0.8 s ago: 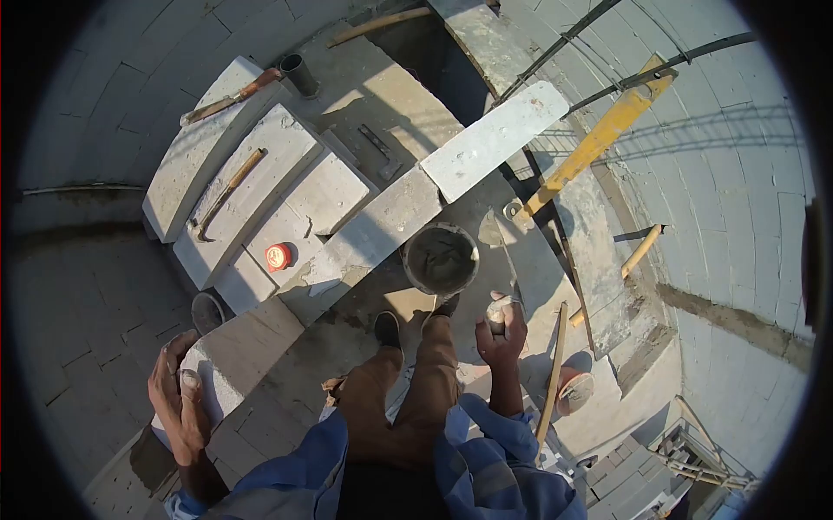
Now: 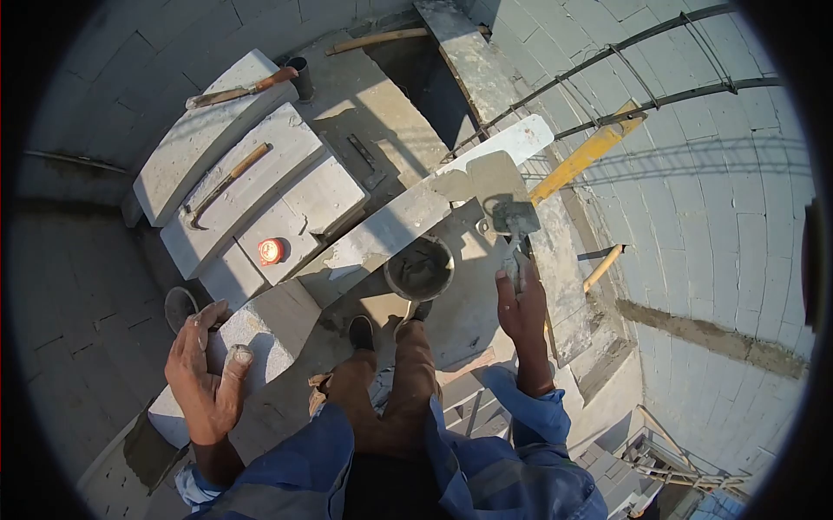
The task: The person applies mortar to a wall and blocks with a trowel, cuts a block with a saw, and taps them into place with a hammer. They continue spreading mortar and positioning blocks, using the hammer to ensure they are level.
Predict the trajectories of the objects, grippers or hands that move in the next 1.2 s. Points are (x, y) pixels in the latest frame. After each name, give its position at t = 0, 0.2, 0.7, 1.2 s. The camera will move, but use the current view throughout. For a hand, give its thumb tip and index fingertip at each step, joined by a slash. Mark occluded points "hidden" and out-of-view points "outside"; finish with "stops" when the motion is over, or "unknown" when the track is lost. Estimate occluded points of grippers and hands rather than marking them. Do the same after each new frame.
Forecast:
metal mortar trowel: (512, 221) (494, 219) (502, 210) (552, 171)
right hand: (504, 274)/(515, 257) (513, 263)/(510, 265) (522, 233)/(531, 235) (565, 190)/(569, 197)

